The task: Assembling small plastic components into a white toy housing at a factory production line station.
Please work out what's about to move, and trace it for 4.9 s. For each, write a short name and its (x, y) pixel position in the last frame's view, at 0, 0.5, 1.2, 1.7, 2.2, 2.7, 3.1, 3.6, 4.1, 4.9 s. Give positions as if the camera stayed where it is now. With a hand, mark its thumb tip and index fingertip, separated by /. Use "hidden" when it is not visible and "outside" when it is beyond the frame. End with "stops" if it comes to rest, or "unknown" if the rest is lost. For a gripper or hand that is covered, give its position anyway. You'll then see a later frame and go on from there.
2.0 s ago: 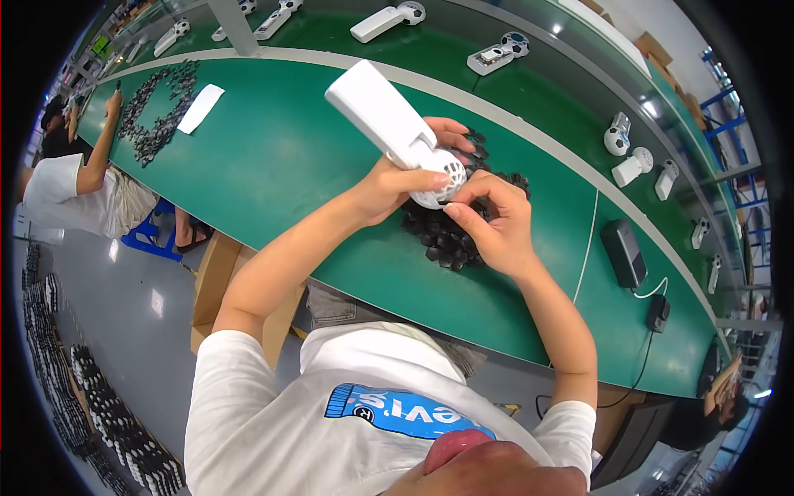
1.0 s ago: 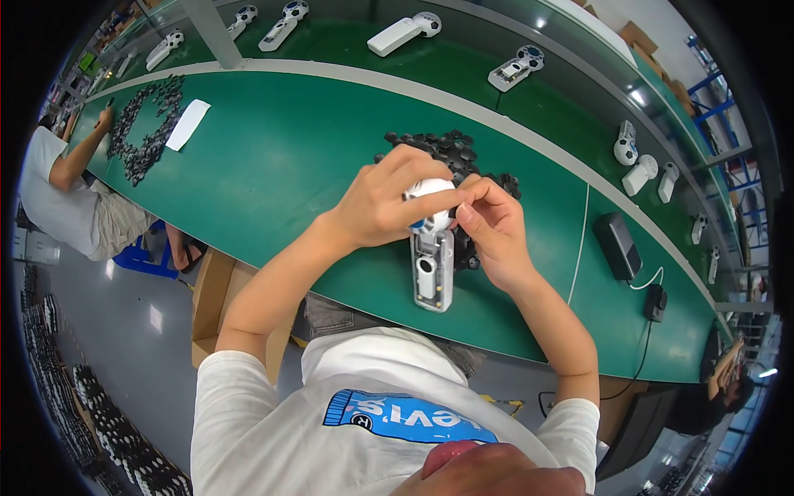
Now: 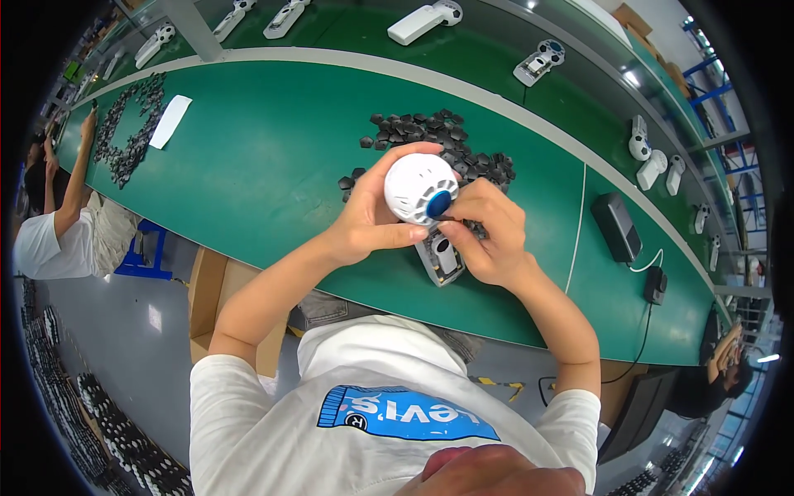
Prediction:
white soccer-ball handheld fan: (428, 217) (402, 212) (400, 205) (391, 196) (363, 156) (369, 154) (393, 177) (417, 212) (421, 211) (428, 230)
black pentagon piece: (440, 221) (431, 210) (428, 203) (420, 200) (417, 178) (414, 159) (411, 145) (439, 176) (445, 176) (457, 218)
left hand: (432, 231)/(440, 155) (431, 243)/(423, 155) (435, 239)/(422, 154) (436, 214)/(417, 149) (394, 122)/(397, 80) (336, 118)/(370, 91) (401, 125)/(417, 113) (422, 152)/(446, 156) (441, 183)/(449, 159) (446, 261)/(456, 186)
right hand: (440, 224)/(452, 216) (438, 211)/(447, 215) (423, 204)/(452, 205) (413, 203)/(451, 206) (458, 164)/(466, 171) (451, 239)/(452, 225) (443, 215)/(455, 205) (428, 213)/(444, 204) (428, 214)/(451, 197) (421, 249)/(441, 179)

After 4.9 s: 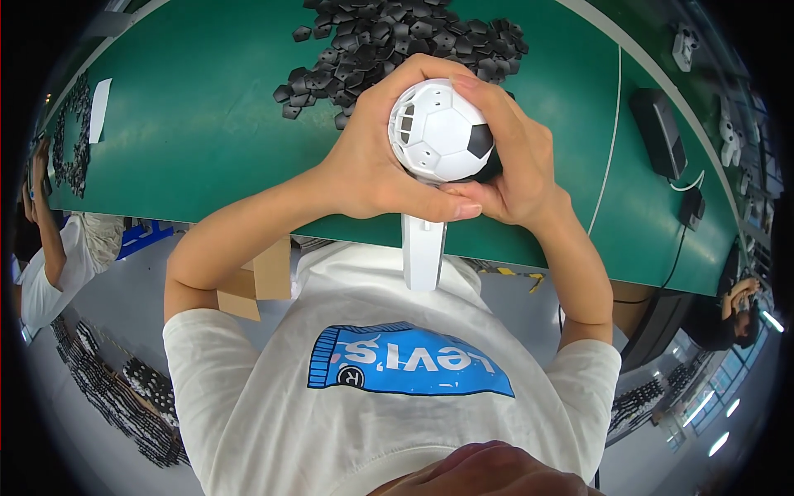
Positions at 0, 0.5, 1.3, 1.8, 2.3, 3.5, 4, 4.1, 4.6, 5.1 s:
white soccer-ball handheld fan: (434, 161) (429, 153) (299, 69) (390, 185) (408, 89) (367, 40) (424, 81) (427, 82) (437, 90) (448, 97)
black pentagon piece: (480, 140) (478, 127) (343, 79) hidden hidden hidden hidden hidden hidden hidden
black pentagon piece: hidden hidden (516, 92) (541, 103) (457, 196) (489, 151) (453, 170) (447, 172) (449, 180) (452, 187)
left hand: (466, 209)/(473, 89) (465, 194)/(470, 72) (393, 116)/outside (427, 158)/(447, 146) (449, 102)/(485, 100) (300, 14)/outside (461, 114)/(451, 63) (466, 118)/(450, 66) (480, 123)/(461, 72) (487, 123)/(467, 68)
right hand: (426, 188)/(449, 80) (428, 177)/(451, 71) (521, 106)/(526, 90) (536, 104)/(561, 114) (460, 209)/(473, 197) (480, 165)/(494, 155) (459, 180)/(480, 169) (455, 184)/(475, 171) (447, 190)/(477, 173) (441, 195)/(490, 136)

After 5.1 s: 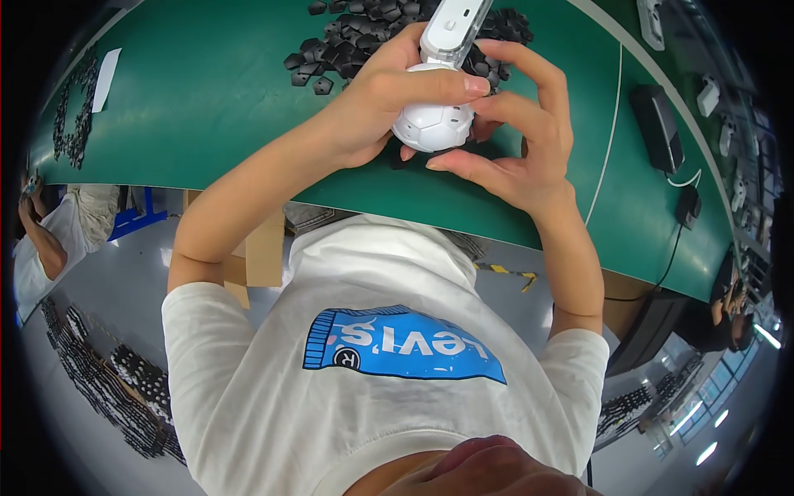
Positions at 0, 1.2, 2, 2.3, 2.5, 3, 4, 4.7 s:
white soccer-ball handheld fan: (443, 68) (448, 78) (445, 83) (442, 68) (445, 69) (439, 70) (437, 69) (410, 78)
black pentagon piece: (444, 151) (447, 162) (451, 166) (451, 156) (455, 164) (456, 157) (454, 151) (445, 157)
left hand: (480, 87)/(463, 47) (463, 88)/(469, 60) (482, 95)/(465, 71) (472, 71)/(462, 50) (473, 71)/(469, 56) (470, 75)/(466, 55) (468, 74)/(459, 54) (443, 93)/(424, 39)
right hand: (433, 162)/(482, 99) (433, 172)/(452, 69) (443, 180)/(460, 109) (448, 154)/(462, 144) (454, 162)/(468, 156) (445, 157)/(470, 155) (446, 165)/(474, 149) (431, 176)/(455, 151)

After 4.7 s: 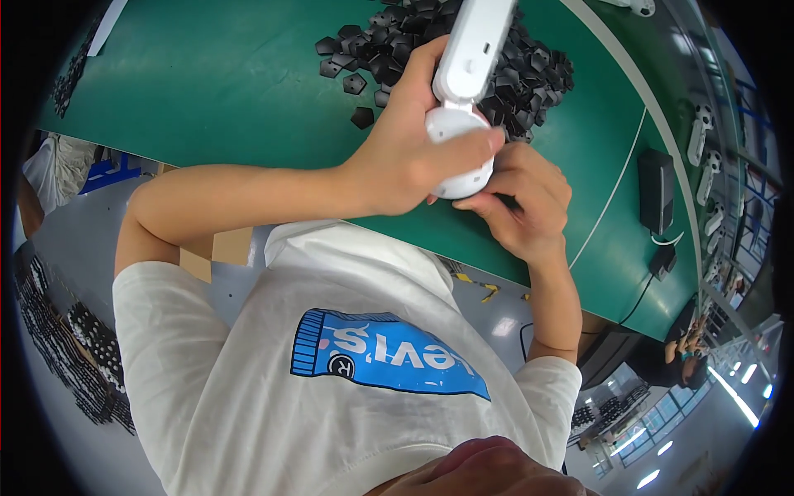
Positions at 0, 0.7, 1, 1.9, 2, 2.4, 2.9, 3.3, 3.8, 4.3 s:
white soccer-ball handheld fan: (464, 102) (470, 96) (471, 104) (460, 92) (472, 99) (543, 137) (597, 159) (546, 129) (543, 129) (535, 143)
black pentagon piece: (474, 188) (465, 192) (469, 201) hidden hidden hidden hidden (524, 196) (530, 196) hidden
left hand: (501, 132)/(483, 63) (491, 120)/(484, 53) (502, 126)/(491, 65) (486, 103)/(476, 55) (508, 119)/(491, 48) (525, 230)/(560, 68) (536, 234)/(579, 104) (512, 202)/(555, 92) (495, 193)/(544, 86) (494, 235)/(565, 139)
right hand: (454, 202)/(484, 184) (446, 206)/(485, 174) (441, 206)/(508, 117) (449, 210)/(483, 102) (443, 223)/(504, 111) (434, 249)/(494, 162) (493, 201)/(606, 127) (465, 183)/(550, 89) (486, 211)/(551, 98) (456, 216)/(524, 112)

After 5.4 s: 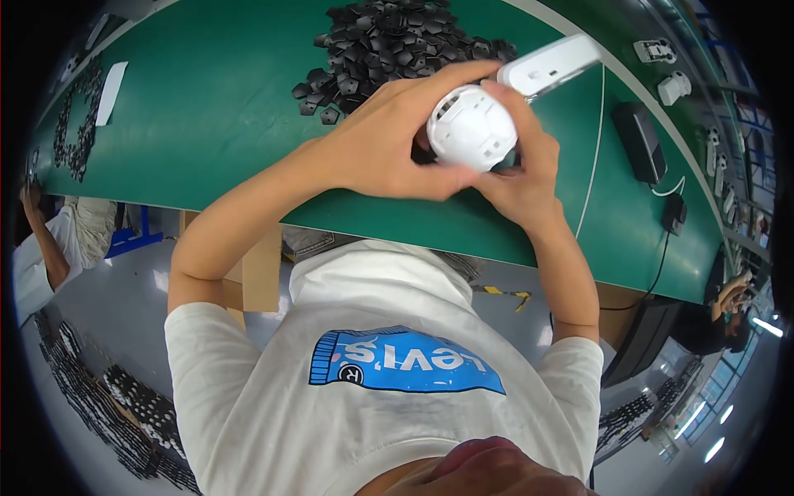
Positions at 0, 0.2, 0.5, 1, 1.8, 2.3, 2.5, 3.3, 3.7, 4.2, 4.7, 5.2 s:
white soccer-ball handheld fan: (502, 102) (508, 116) (357, 29) (343, 15) (422, 52) (427, 63) (438, 73) (393, 18) outside outside outside (472, 56)
black pentagon piece: hidden hidden (405, 46) (412, 48) (465, 64) hidden hidden hidden hidden hidden hidden hidden
black pentagon piece: hidden hidden hidden hidden (515, 111) (478, 159) (477, 159) (481, 126) (469, 121) (468, 125) (503, 102) (484, 131)
left hand: (468, 173)/(496, 78) (459, 179)/(487, 95) (370, 58)/(423, 18) (372, 94)/outside (462, 166)/(464, 54) (467, 182)/(467, 60) (469, 200)/(469, 63) (470, 114)/(483, 97) (397, 26)/(409, 1) outside (472, 18)/(468, 6) (501, 79)/(475, 48)
right hand: (453, 159)/(487, 80) (472, 154)/(468, 111) (506, 118)/(515, 92) (499, 121)/(506, 101) (517, 112)/(515, 90) (475, 161)/(488, 155) (471, 164)/(486, 156) (475, 128)/(486, 131) (469, 126)/(479, 131) (468, 132)/(479, 135) (506, 104)/(502, 105) (488, 133)/(499, 132)

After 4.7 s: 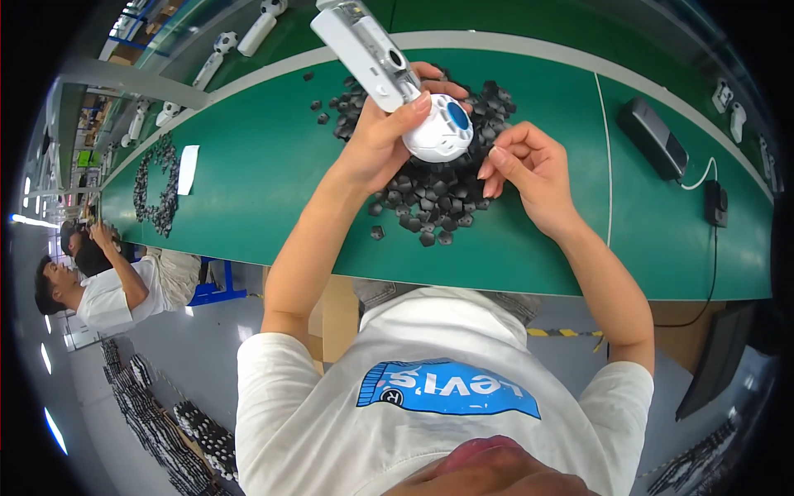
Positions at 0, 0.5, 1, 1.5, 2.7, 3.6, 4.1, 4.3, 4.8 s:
white soccer-ball handheld fan: (399, 87) (442, 122) (437, 138) (453, 151) (445, 135) (451, 132) (459, 134) (455, 129) (457, 145)
black pentagon piece: (493, 149) (481, 179) (470, 203) (483, 213) (477, 198) hidden hidden (502, 195) (490, 216)
left hand: (427, 92)/(432, 78) (475, 132)/(456, 110) (464, 151)/(452, 123) (486, 171)/(484, 145) (491, 168)/(464, 121) (498, 194)/(471, 120) (501, 189)/(458, 100) (508, 219)/(452, 98) (507, 246)/(440, 100)
right hand: (493, 150)/(493, 151) (484, 180)/(495, 177) (467, 210)/(480, 171) (471, 239)/(463, 143) (480, 187)/(461, 137) (488, 204)/(473, 135) (488, 212)/(476, 141) (484, 216)/(482, 132) (475, 234)/(479, 148)

